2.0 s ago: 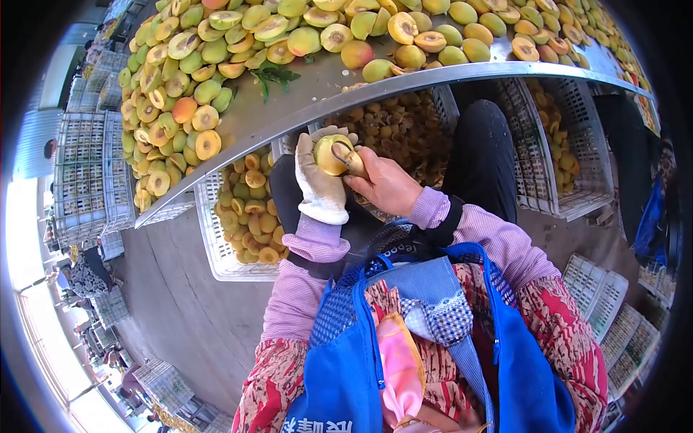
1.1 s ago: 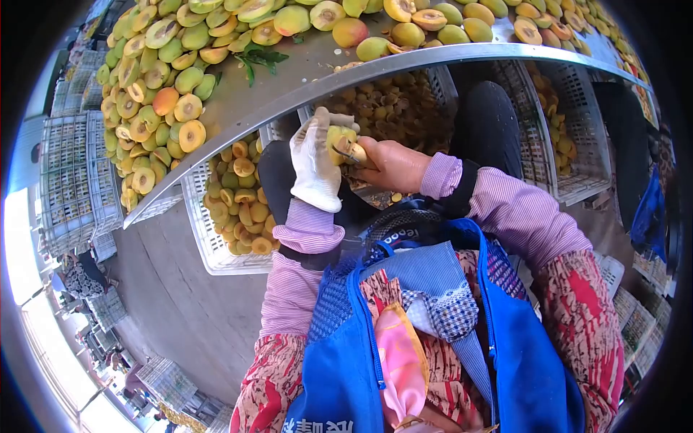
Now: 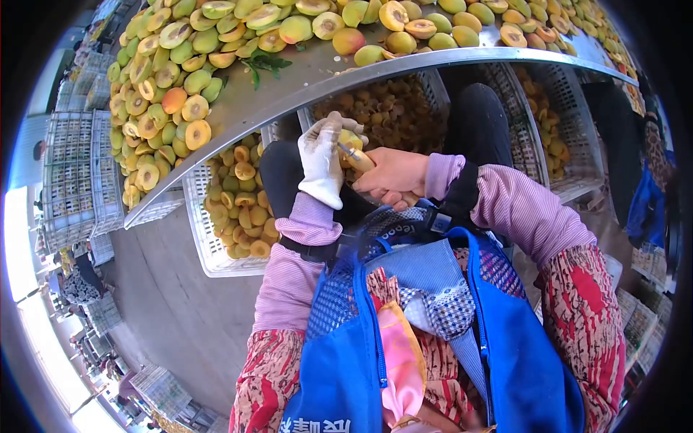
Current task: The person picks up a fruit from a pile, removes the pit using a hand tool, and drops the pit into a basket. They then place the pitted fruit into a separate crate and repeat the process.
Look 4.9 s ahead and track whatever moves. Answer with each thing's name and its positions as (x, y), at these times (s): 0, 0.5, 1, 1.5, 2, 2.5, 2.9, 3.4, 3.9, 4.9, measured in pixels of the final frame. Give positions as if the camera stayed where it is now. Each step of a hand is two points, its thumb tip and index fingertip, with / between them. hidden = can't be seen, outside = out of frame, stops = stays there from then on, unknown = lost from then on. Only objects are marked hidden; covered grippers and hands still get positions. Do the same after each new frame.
wooden-handled pitting tool: (361, 160) (349, 162) (350, 139) (348, 125) (368, 125) (330, 136) (347, 123) (361, 116) (371, 110) (341, 128)
yellow-green peach half: (349, 146) (338, 142) (339, 132) (328, 142) (328, 142) (317, 139) (302, 145) hidden hidden hidden
yellow peach half: (195, 107) (195, 107) (195, 107) (195, 107) (195, 107) (195, 107) (195, 107) (195, 107) (206, 103) (324, 119)
left hand: (334, 116)/(348, 126) (318, 118)/(340, 123) (310, 114)/(330, 113) (298, 119)/(325, 119) (296, 118)/(321, 121) (298, 124)/(316, 124) (266, 131)/(291, 129) (179, 142)/(174, 144) (208, 102)/(188, 102) (297, 108)/(314, 103)
right hand: (359, 189)/(363, 185) (342, 189)/(349, 186) (367, 147)/(368, 139) (341, 144)/(345, 125) (347, 151)/(347, 142) (332, 154)/(332, 132) (332, 144)/(333, 142) (385, 80)/(381, 83) (356, 118)/(361, 124) (337, 142)/(349, 128)

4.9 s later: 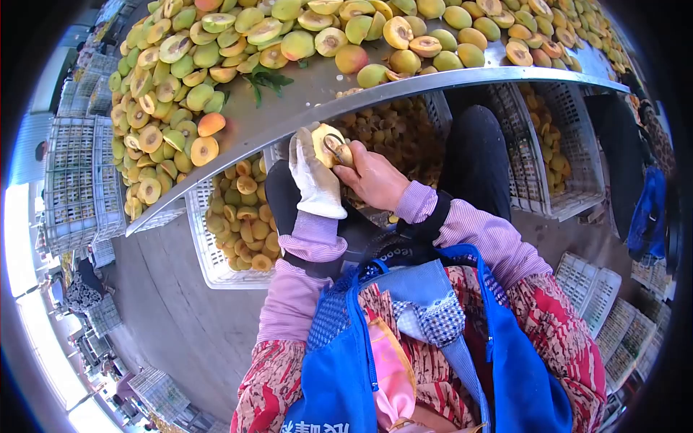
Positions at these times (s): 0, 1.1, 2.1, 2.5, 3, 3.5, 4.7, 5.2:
wooden-handled pitting tool: (342, 154) (352, 166) (351, 194) (353, 157) (362, 165) (364, 163) (343, 166) (334, 162)
yellow peach half: (326, 144) (342, 152) (344, 175) (343, 146) hidden hidden hidden hidden
orange-red peach half: (211, 124) (211, 124) (211, 124) (211, 124) (211, 124) (211, 124) (320, 151) (317, 150)
left hand: (299, 133)/(316, 127) (321, 121)/(341, 135) (331, 158)/(343, 155) (323, 132)/(338, 129) (198, 179)/(185, 182) (356, 152)/(345, 146) (288, 141)/(317, 130) (278, 142)/(314, 132)
right hand: (339, 169)/(350, 153) (360, 188)/(362, 174) (351, 219)/(357, 210) (368, 161)/(370, 155) (357, 181)/(361, 163) (375, 180)/(378, 166) (340, 183)/(353, 171) (331, 177)/(343, 164)

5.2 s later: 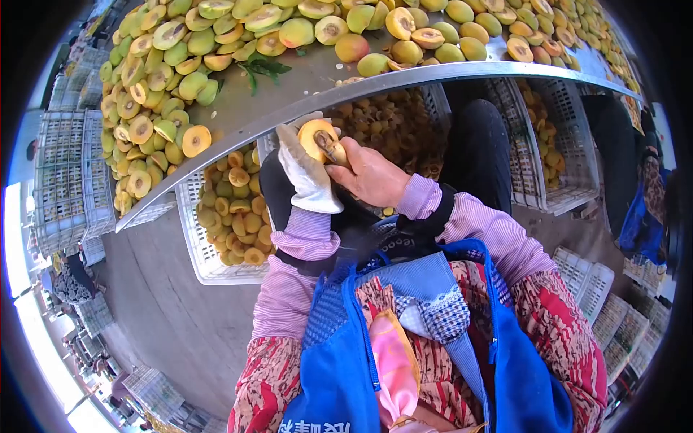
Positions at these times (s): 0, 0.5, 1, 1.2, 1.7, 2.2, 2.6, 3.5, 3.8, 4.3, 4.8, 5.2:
wooden-handled pitting tool: (335, 152) (349, 163) (359, 169) (357, 171) (377, 177) (372, 158) (382, 144) (343, 150) (347, 151) (354, 132) (355, 165) (348, 151)
orange-red peach half: (317, 139) (328, 148) (342, 147) (345, 149) (341, 139) hidden hidden (223, 215) stops
red-blushed yellow peach half: (351, 48) (351, 48) (351, 48) (351, 48) (351, 48) (351, 48) (315, 52) (326, 137) (329, 138) (341, 130) (326, 141) (331, 140)
left hand: (277, 129)/(314, 119) (294, 132)/(323, 128) (322, 122)/(342, 133) (328, 129)/(346, 137) (324, 123)/(351, 125) (317, 59)/(317, 43) (319, 57)/(324, 38) (296, 120)/(318, 120) (306, 121)/(324, 122) (326, 131)/(330, 119) (290, 129)/(319, 119) (307, 126)/(326, 119)
right hand: (332, 167)/(343, 153) (345, 185)/(353, 181) (351, 185)/(362, 191) (354, 182)/(371, 195) (386, 176)/(394, 200) (369, 170)/(378, 163) (373, 157)/(376, 165) (339, 168)/(353, 157) (343, 169)/(351, 155) (348, 142)/(350, 124) (351, 189)/(362, 181) (342, 163)/(354, 159)

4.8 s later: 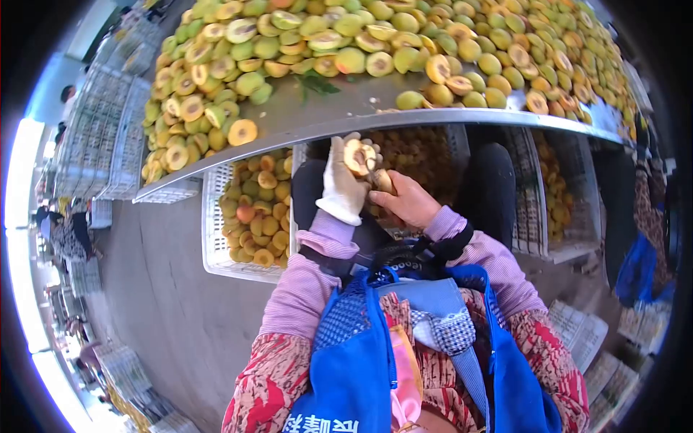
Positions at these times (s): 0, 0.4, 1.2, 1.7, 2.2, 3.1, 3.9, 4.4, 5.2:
wooden-handled pitting tool: (381, 180) (377, 168) (375, 176) (388, 182) (388, 188) (413, 193) (403, 165) (385, 172) (391, 155)
red-blushed yellow peach half: (360, 157) (365, 157) (371, 160) (378, 172) (381, 177) (376, 172) hidden hidden hidden
large pink-tinged green peach half: (350, 61) (350, 61) (350, 61) (350, 61) (350, 61) (350, 61) (353, 56) (356, 149) (369, 156)
left hand: (332, 139)/(357, 137) (347, 139)/(363, 138) (356, 139)/(367, 145) (371, 144)/(383, 153) (381, 151)/(385, 160) (359, 141)/(380, 150) (360, 71)/(358, 45) (338, 144)/(357, 134) (341, 144)/(362, 136)
right hand: (375, 198)/(385, 196) (370, 177)/(380, 177) (368, 189)/(373, 189) (383, 194)/(390, 202) (380, 201)/(394, 208) (412, 189)/(418, 212) (396, 173)/(398, 176) (380, 182)/(381, 189) (383, 165)/(386, 168)

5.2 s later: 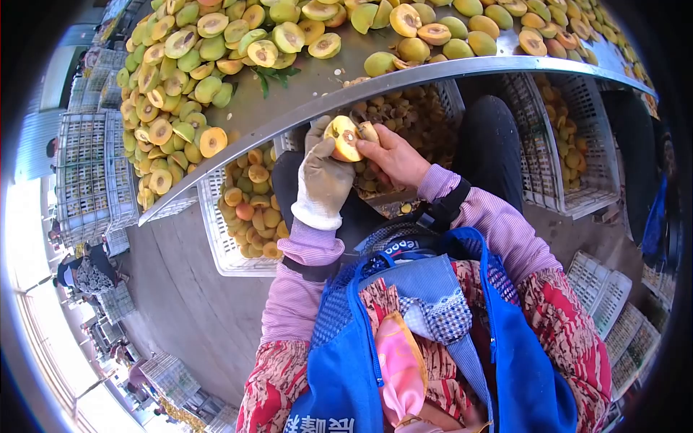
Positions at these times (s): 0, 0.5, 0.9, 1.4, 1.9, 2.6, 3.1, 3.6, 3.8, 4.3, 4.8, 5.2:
wooden-handled pitting tool: (367, 133) (354, 124) (344, 133) (381, 159) (362, 159) (364, 160) (368, 156) (369, 153) (370, 160) (367, 163) (370, 156) (366, 157)
large pink-tinged green peach half: (343, 139) (342, 152) (351, 163) (346, 148) (345, 150) (353, 151) (351, 153) (355, 154) (357, 156) (358, 160) (359, 157) (360, 152)
left hand: (305, 135)/(328, 120) (314, 132)/(338, 122) (338, 143)/(346, 129) (312, 133)/(333, 127) (310, 133)/(339, 126) (329, 131)/(339, 129) (324, 130)/(341, 126) (341, 131)/(349, 128) (341, 132)/(350, 129) (343, 135)/(352, 132) (346, 132)/(351, 129) (342, 133)/(350, 126)
right hand: (359, 147)/(366, 148) (355, 137)/(363, 120) (358, 148)/(346, 126) (384, 179)/(391, 163) (361, 174)/(369, 156) (370, 180)/(366, 165) (374, 170)/(378, 152) (384, 170)/(378, 153) (380, 181)/(376, 165) (376, 183)/(372, 165) (381, 171)/(373, 157) (378, 177)/(372, 160)

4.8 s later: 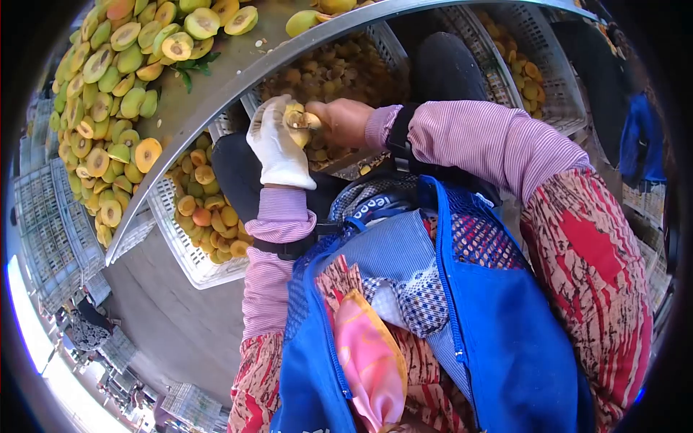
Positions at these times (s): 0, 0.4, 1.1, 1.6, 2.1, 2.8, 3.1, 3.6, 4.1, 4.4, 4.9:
wooden-handled pitting tool: (310, 121) (305, 124) (307, 138) (304, 142) (300, 132) (301, 123) (316, 121) (335, 92) (340, 93) (342, 88) (300, 124)
olive-green peach half: (302, 23) (302, 23) (302, 23) (302, 23) (302, 23) (302, 23) (302, 23) (302, 23) (273, 28) (231, 28) (275, 104)
left hand: (276, 102)/(281, 97) (272, 103)/(280, 94) (275, 108)/(282, 100) (278, 110)/(283, 99) (265, 107)/(277, 100) (249, 120)/(239, 112) (303, 110)/(304, 100) (285, 76)/(271, 70) (274, 32)/(274, 17) (216, 22)/(230, 16) (249, 104)/(264, 86)
right hand: (325, 135)/(313, 122) (323, 142)/(314, 125) (319, 170)/(314, 158) (311, 176)/(320, 181) (323, 147)/(322, 131) (311, 137)/(316, 122) (328, 128)/(329, 116) (339, 111)/(345, 91) (334, 108)/(343, 96) (325, 103)/(332, 97) (300, 144)/(306, 118)

